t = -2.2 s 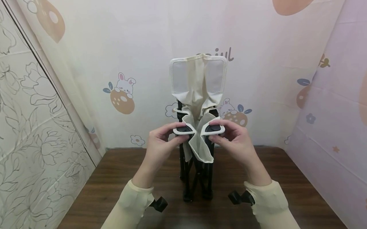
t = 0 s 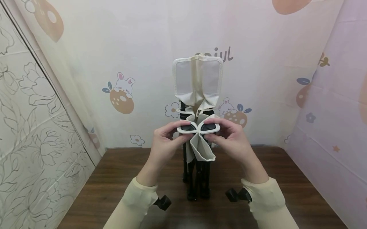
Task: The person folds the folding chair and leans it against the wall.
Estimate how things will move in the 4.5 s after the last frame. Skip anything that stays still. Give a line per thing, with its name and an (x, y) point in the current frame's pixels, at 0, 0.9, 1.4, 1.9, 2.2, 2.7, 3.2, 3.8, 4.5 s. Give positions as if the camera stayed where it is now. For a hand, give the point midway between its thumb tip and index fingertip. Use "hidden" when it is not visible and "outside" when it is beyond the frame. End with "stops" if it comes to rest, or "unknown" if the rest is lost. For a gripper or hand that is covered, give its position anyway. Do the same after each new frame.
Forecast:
left hand: (196, 130) (195, 128) (189, 127) (183, 133) (180, 143) (180, 162) (187, 179) (190, 188) (191, 196)
right hand: (212, 131) (211, 130) (214, 130) (220, 132) (224, 136) (222, 160) (217, 177) (215, 190) (216, 195)

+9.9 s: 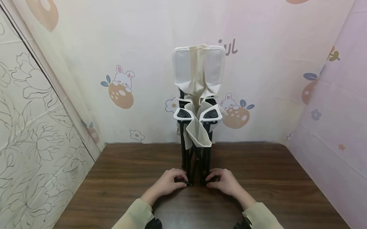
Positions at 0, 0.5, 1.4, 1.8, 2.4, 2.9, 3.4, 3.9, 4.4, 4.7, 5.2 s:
left hand: (192, 184) (192, 184) (192, 183) (192, 182) (192, 181) (192, 180) (192, 180) (192, 178) (192, 177) stops
right hand: (213, 184) (213, 184) (212, 182) (213, 182) (212, 182) (212, 181) (212, 181) (211, 179) (211, 178) stops

